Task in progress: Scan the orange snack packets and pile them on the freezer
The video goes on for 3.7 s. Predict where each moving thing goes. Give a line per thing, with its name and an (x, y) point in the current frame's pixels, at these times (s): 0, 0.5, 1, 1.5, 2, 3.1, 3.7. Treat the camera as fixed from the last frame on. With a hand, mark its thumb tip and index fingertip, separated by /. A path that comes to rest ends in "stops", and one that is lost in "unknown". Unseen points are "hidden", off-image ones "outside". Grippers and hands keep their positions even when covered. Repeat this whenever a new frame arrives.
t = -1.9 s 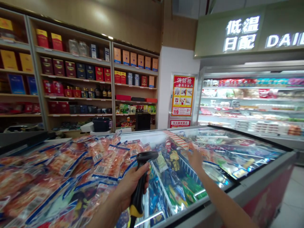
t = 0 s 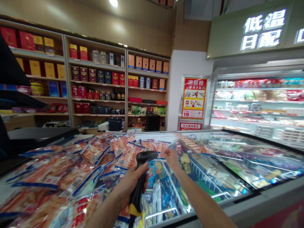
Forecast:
black and yellow barcode scanner: (140, 180) (157, 176) (162, 170) (152, 176) (148, 182) (132, 193) (129, 188)
orange snack packet: (206, 151) (206, 151) (202, 149) (184, 148) (175, 154) (156, 157) (157, 157)
left hand: (149, 163)/(147, 171) (164, 161)/(162, 169) (168, 159)/(167, 166) (162, 159)/(161, 168) (155, 162)/(156, 171) (139, 184)/(137, 194) (132, 173)/(133, 180)
right hand: (166, 154)/(165, 153) (198, 149)/(198, 150) (208, 156)/(206, 156) (192, 158)/(189, 159) (186, 161)/(183, 163) (162, 165)/(158, 165) (167, 159)/(167, 164)

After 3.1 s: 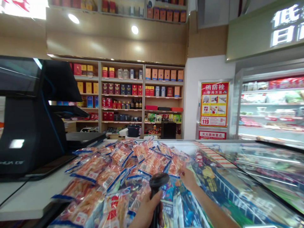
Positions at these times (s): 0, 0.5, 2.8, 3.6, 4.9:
black and yellow barcode scanner: (156, 198) (153, 192) (156, 194) (155, 199) (168, 189)
orange snack packet: (177, 165) (178, 165) (211, 170) (233, 185) (233, 185)
left hand: (163, 189)/(161, 200) (155, 178)/(156, 185) (161, 176)/(162, 187) (160, 181)/(160, 191) (174, 175)/(173, 184)
right hand: (183, 175)/(178, 174) (188, 168)/(188, 174) (216, 163)/(219, 161) (180, 159)/(184, 155) (199, 168)/(198, 158)

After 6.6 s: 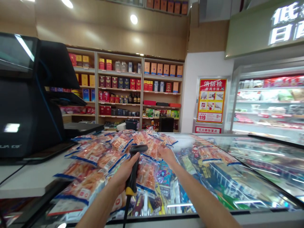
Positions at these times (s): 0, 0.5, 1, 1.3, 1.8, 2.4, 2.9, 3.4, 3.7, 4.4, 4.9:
black and yellow barcode scanner: (133, 168) (134, 171) (152, 175) (158, 175) (158, 170) (148, 169) (144, 172) (147, 173) (149, 173) (151, 176) (155, 176)
orange snack packet: (163, 147) (163, 143) (186, 147) (187, 147) (201, 152) (210, 152) stops
orange snack packet: hidden hidden hidden hidden hidden (168, 143) (167, 146) (172, 148) (171, 150) (181, 146) (184, 145)
left hand: (140, 154)/(141, 162) (140, 154)/(141, 164) (158, 159)/(158, 169) (164, 159)/(164, 168) (163, 155)/(162, 163) (154, 155)/(154, 164) (149, 156)/(149, 165) (153, 157)/(153, 167) (154, 157)/(155, 167) (158, 159)/(158, 168) (162, 159)/(161, 168)

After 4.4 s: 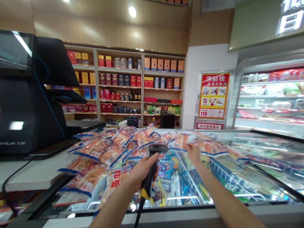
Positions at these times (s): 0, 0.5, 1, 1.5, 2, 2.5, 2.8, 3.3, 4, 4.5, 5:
black and yellow barcode scanner: (151, 170) (154, 170) (153, 166) (146, 165) (134, 170) (142, 171) (149, 171) (154, 171) (154, 169) (140, 173) (134, 176)
orange snack packet: (181, 141) (184, 140) (194, 147) (200, 143) (202, 145) (202, 145) (202, 145) (202, 145) hidden hidden hidden
orange snack packet: hidden hidden hidden (161, 149) (158, 152) (170, 142) (174, 142) (178, 141) (197, 145) (195, 147) (195, 147)
orange snack packet: (149, 175) (149, 175) (149, 175) (149, 175) (149, 175) (149, 175) (149, 175) (149, 175) (149, 175) (149, 175) (161, 166)
left hand: (157, 154)/(157, 162) (161, 154)/(160, 163) (159, 151)/(159, 159) (152, 151)/(152, 159) (142, 154)/(142, 162) (149, 155)/(149, 164) (156, 155)/(156, 165) (160, 155)/(160, 163) (160, 153)/(160, 164) (147, 157)/(147, 166) (142, 158)/(143, 167)
right hand: (186, 146)/(185, 147) (188, 144)/(187, 145) (199, 148)/(198, 149) (202, 142)/(205, 141) (161, 153)/(162, 158) (179, 145)/(177, 145) (183, 145)/(181, 145) (187, 144)/(184, 144) (202, 148)/(202, 149) (176, 150)/(175, 153) unknown

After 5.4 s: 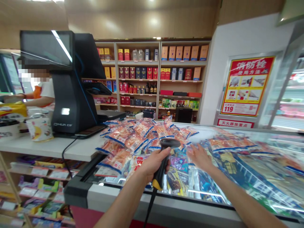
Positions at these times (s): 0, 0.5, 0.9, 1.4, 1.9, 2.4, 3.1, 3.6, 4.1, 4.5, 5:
black and yellow barcode scanner: (162, 162) (166, 164) (169, 164) (174, 164) (173, 161) (174, 159) (161, 161) (166, 159) (173, 156) stops
orange snack packet: (192, 154) (199, 158) (198, 154) (207, 139) (234, 145) (252, 152) (268, 154) stops
orange snack packet: hidden hidden hidden hidden hidden hidden (182, 143) (189, 137) (193, 138) (212, 138) (233, 143)
left hand: (170, 149)/(169, 157) (173, 150)/(172, 158) (177, 150)/(175, 159) (183, 151)/(181, 160) (180, 147)/(179, 157) (182, 147)/(181, 156) (169, 146)/(168, 156) (172, 146)/(172, 155) (179, 141)/(179, 149) stops
right hand: (190, 151)/(193, 144) (199, 148)/(203, 157) (199, 148)/(201, 154) (211, 138)/(209, 142) (241, 144)/(239, 150) (252, 146)/(258, 143) (187, 142)/(188, 144) (196, 144)/(195, 145) (199, 144)/(198, 146) (218, 145)/(217, 145) (247, 152)/(247, 152)

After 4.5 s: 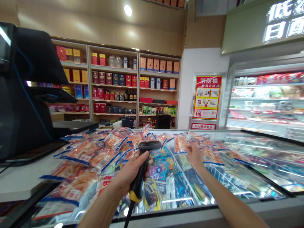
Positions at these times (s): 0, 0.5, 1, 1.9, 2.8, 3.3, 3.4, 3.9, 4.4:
black and yellow barcode scanner: (141, 169) (143, 168) (135, 170) (130, 160) (141, 167) (141, 166) (143, 165) (148, 165) (149, 165)
orange snack packet: (181, 144) (197, 146) (204, 151) stops
orange snack packet: hidden hidden hidden (161, 147) (166, 141) (179, 140) (178, 140) (177, 143) (177, 144)
left hand: (148, 152)/(149, 161) (150, 153)/(149, 162) (142, 154)/(141, 162) (137, 146)/(137, 154) (149, 151)/(147, 161) (150, 149)/(148, 159) (152, 149)/(151, 159) (156, 148)/(155, 159) (156, 148)/(156, 158)
right hand: (188, 149)/(187, 149) (209, 152)/(209, 152) (177, 144)/(177, 144) (165, 151)/(165, 153) (173, 143)/(172, 143) (186, 143)/(185, 142) (184, 143)/(183, 143) (184, 145)/(183, 144) (184, 146)/(183, 145)

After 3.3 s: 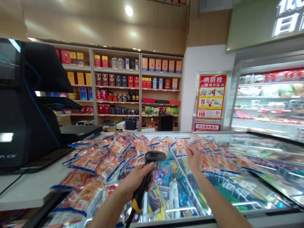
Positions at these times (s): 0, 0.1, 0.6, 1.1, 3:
black and yellow barcode scanner: (145, 179) (146, 179) (151, 179) (152, 178) (145, 175)
orange snack packet: (182, 147) (181, 147) (180, 149) (180, 150) (202, 156)
left hand: (153, 162)/(151, 171) (156, 162)/(154, 172) (159, 161)/(158, 171) (159, 160)/(160, 170) (152, 159)/(152, 168)
right hand: (189, 150)/(188, 149) (187, 150)/(186, 149) (187, 152)/(186, 151) (187, 153)/(186, 151) (179, 149)/(177, 152)

